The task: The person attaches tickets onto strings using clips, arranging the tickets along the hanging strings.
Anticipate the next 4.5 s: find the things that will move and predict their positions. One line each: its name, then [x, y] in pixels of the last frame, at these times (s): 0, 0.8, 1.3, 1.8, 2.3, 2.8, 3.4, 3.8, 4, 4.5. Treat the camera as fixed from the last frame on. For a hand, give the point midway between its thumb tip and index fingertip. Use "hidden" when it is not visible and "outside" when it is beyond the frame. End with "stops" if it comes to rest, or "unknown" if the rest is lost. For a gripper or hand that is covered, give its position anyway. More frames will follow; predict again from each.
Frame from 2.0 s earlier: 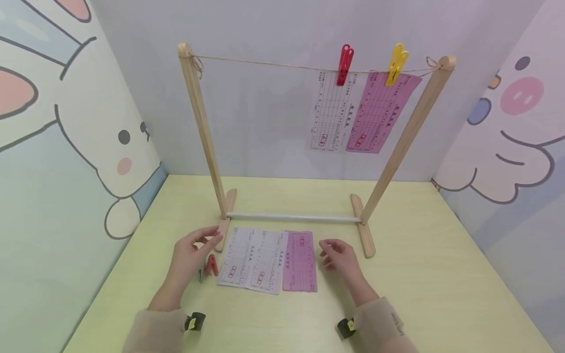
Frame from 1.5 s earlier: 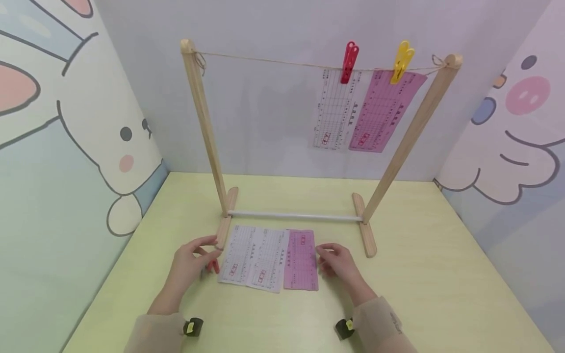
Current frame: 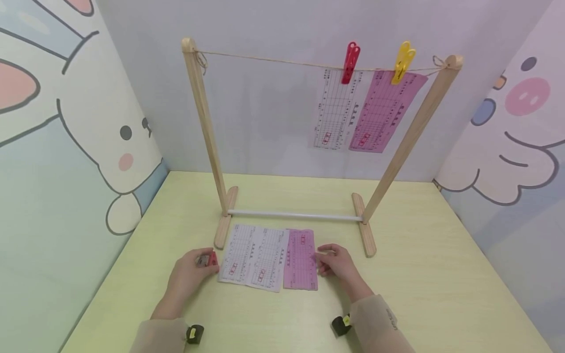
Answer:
gray clip: [202, 261] [199, 263] [198, 262] [194, 264] [194, 271] [193, 275] [192, 271] [187, 265] [185, 262] [186, 253]
left hand: [212, 262] [206, 265] [205, 264] [200, 266] [195, 273] [193, 281] [187, 281] [182, 271] [181, 267] [181, 259]

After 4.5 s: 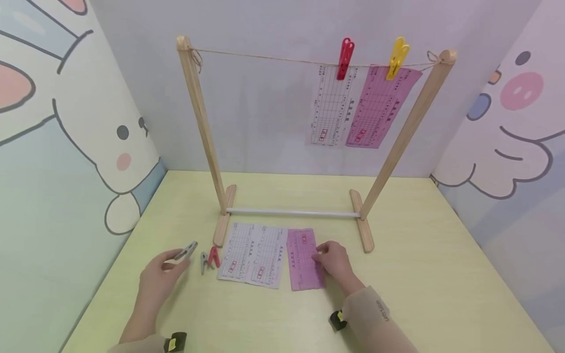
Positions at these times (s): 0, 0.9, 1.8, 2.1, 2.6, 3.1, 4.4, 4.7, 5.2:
pink ticket: [305, 259] [306, 255] [307, 241] [308, 231] [306, 212] [305, 193] [306, 132] [301, 123] [295, 111]
gray clip: [185, 252] [204, 221] [216, 199] [219, 195] [227, 173] [237, 140] [259, 77] [263, 67] [270, 50]
left hand: [181, 257] [196, 226] [210, 197] [215, 189] [226, 166] [238, 128] [261, 57] [264, 43] [272, 19]
right hand: [317, 258] [318, 256] [323, 241] [325, 234] [324, 217] [323, 198] [324, 136] [321, 126] [315, 114]

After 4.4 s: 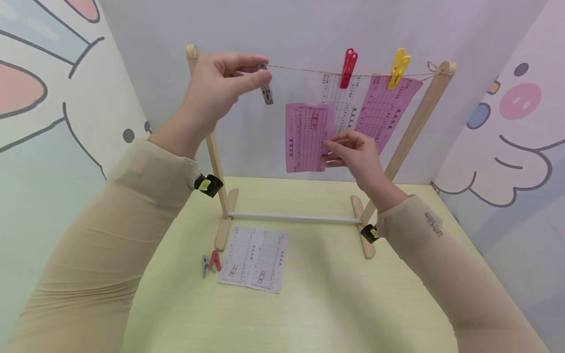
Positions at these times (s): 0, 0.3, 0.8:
pink ticket: [309, 137] [304, 129] [299, 117]
gray clip: [266, 84] [269, 74] [277, 59]
left hand: [267, 65] [270, 51] [279, 29]
right hand: [327, 141] [324, 132] [318, 120]

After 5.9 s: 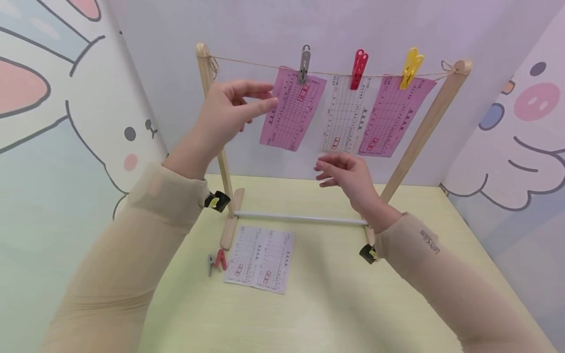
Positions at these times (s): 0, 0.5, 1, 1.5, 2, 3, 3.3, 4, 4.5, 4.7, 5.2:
left hand: [274, 92] [259, 124] [245, 149] [233, 171] [227, 187] [223, 219] [219, 230] [206, 259] [206, 268] [203, 267] [199, 266]
right hand: [319, 162] [313, 184] [313, 200] [313, 214] [310, 226] [299, 247] [295, 253] [290, 260] [289, 262] stops

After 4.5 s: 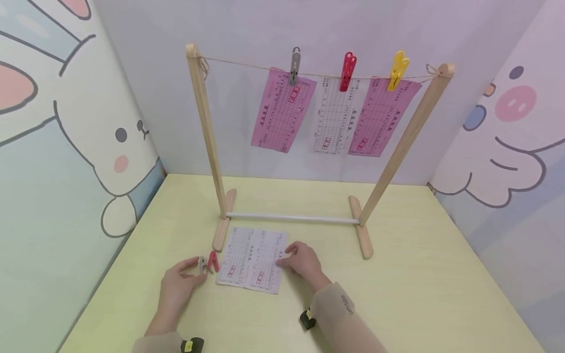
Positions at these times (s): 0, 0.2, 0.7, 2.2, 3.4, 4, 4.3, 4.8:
white ticket: [267, 262] [268, 262] [274, 265] [275, 269] [273, 238] [278, 199] [275, 179] [262, 134]
gray clip: [202, 265] [203, 264] [201, 266] [193, 254] [223, 209] [223, 163] [222, 132] [227, 82]
left hand: [197, 271] [195, 270] [190, 269] [188, 250] [213, 210] [210, 160] [210, 128] [211, 74]
right hand: [282, 262] [283, 262] [286, 262] [285, 261] [289, 238] [296, 199] [290, 178] [278, 139]

